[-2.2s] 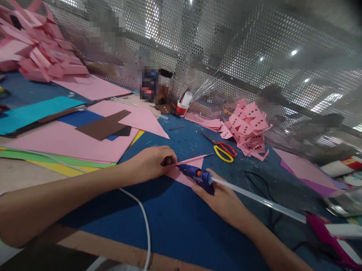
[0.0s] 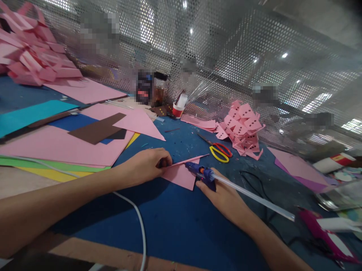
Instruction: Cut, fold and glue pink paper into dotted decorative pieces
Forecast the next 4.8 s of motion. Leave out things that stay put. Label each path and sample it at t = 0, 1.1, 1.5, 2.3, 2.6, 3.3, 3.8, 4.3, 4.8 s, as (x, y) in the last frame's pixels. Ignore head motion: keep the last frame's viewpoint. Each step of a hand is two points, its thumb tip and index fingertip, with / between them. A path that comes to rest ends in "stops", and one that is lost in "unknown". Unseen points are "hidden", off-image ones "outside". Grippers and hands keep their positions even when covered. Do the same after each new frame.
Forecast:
blue hot glue gun: (204, 175) (206, 174) (226, 161) (279, 165) (271, 169) (267, 175) stops
left hand: (162, 168)/(170, 167) (166, 167)/(170, 167) (164, 168)/(169, 167) (165, 166)/(171, 169) (166, 165)/(171, 170) (167, 166)/(172, 170) stops
right hand: (200, 181)/(200, 177) (202, 182)/(202, 177) (214, 170)/(210, 174) (270, 165)/(278, 165) (263, 169)/(269, 166) (196, 165)/(193, 165) (198, 167)/(194, 168) (198, 167)/(194, 168) (195, 165)/(191, 166)

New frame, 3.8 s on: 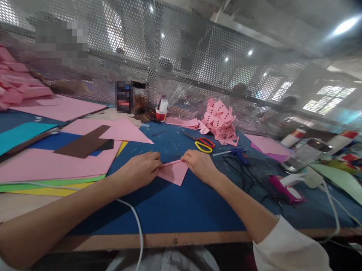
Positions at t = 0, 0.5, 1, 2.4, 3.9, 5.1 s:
left hand: (158, 166)/(163, 170) (160, 166)/(165, 168) (160, 165)/(166, 168) stops

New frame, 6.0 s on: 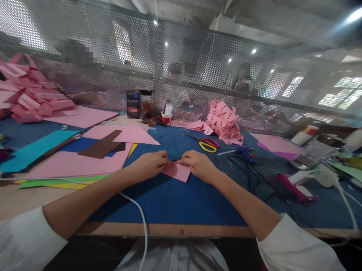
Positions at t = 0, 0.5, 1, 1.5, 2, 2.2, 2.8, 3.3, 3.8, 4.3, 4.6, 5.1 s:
folded pink paper triangle: (178, 171) (179, 169) (180, 170) (179, 169) (178, 169) (178, 170) (178, 170) (178, 169) (179, 169) (179, 169) (178, 168) (175, 163)
left hand: (166, 163)/(172, 166) (165, 164)/(171, 167) (166, 164)/(175, 164) (167, 164)/(172, 167) (163, 164)/(168, 168) (163, 164)/(167, 168) (162, 165)/(166, 168) (157, 164)/(163, 170) (155, 165)/(161, 170) (163, 164)/(166, 164) (162, 162)/(165, 162) (158, 153)/(165, 152)
right hand: (186, 163)/(177, 164) (191, 160)/(185, 162) (191, 159)/(186, 162) (191, 159)/(186, 162) (190, 158)/(186, 160) (181, 158)/(184, 159) (187, 159)/(183, 159) (191, 159)/(185, 159) (193, 157)/(187, 158) (191, 157)/(190, 159) (192, 154)/(189, 155) (191, 151)/(187, 154)

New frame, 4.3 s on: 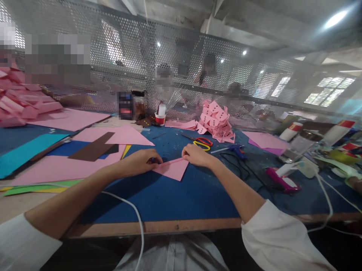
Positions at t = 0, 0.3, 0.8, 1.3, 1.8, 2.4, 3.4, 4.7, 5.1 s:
folded pink paper triangle: (174, 169) (173, 167) (169, 162) (168, 162) (168, 154) (170, 153) (174, 154) stops
left hand: (157, 164)/(161, 164) (157, 162)/(159, 162) (152, 154)/(160, 152) (155, 155)/(157, 156) (155, 150)/(158, 150) (158, 153)/(161, 152) (161, 155)/(165, 153) (167, 165)/(163, 163) (168, 166)/(161, 165)
right hand: (186, 156)/(184, 158) (186, 153)/(184, 154) (185, 150)/(182, 153) (184, 151)/(181, 153) (183, 157)/(175, 152) (174, 158)/(178, 157) (176, 156)/(178, 161) (172, 162)/(172, 159) (173, 161)/(175, 164)

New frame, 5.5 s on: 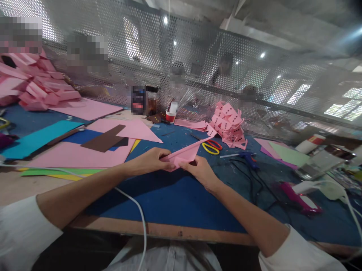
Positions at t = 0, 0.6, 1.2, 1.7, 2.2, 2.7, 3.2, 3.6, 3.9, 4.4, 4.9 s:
folded pink paper triangle: (182, 156) (182, 156) (181, 156) (181, 156) (178, 166) (178, 173) (180, 175) (180, 171) (178, 172) (174, 171) (174, 170)
left hand: (176, 166)/(168, 166) (176, 166)/(167, 167) (175, 166)/(166, 166) (173, 166)/(168, 166) (170, 173)/(164, 172) (168, 177)/(172, 171) (173, 184)/(175, 183) (173, 173)/(172, 177) (172, 176)/(174, 172) (171, 192)/(180, 184) (171, 192)/(179, 184)
right hand: (181, 164)/(181, 164) (180, 164)/(182, 166) (182, 161)/(182, 163) (183, 159)/(182, 165) (194, 155)/(191, 150) (186, 165)/(184, 168) (189, 167)/(187, 169) (188, 166)/(187, 167) (185, 176)/(186, 179) (185, 174)/(186, 174) (184, 179)/(183, 180)

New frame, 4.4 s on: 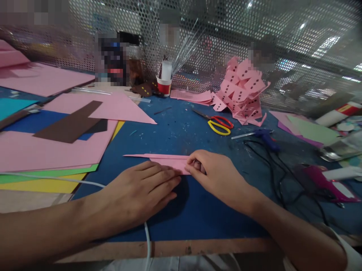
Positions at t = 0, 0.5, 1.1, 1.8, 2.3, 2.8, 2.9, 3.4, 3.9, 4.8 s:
folded pink paper triangle: (173, 163) (173, 162) (173, 162) (174, 163) (174, 162) (177, 163) (177, 164) (184, 165) (189, 164) (187, 165)
left hand: (171, 193)/(183, 181) (172, 193)/(182, 182) (172, 193)/(181, 183) (172, 193)/(180, 183) (171, 192)/(180, 184) (170, 190)/(182, 183) (170, 190)/(183, 181) (171, 188)/(183, 180) (180, 171)/(181, 174) (174, 173)/(182, 172)
right hand: (189, 166)/(190, 166) (187, 175)/(186, 174) (190, 174)/(189, 176) (190, 175)/(190, 176) (189, 180)/(186, 181) (196, 181)/(189, 180) (197, 182)/(190, 180) (203, 179)/(198, 181) (196, 170)/(198, 171) (195, 170)/(197, 170)

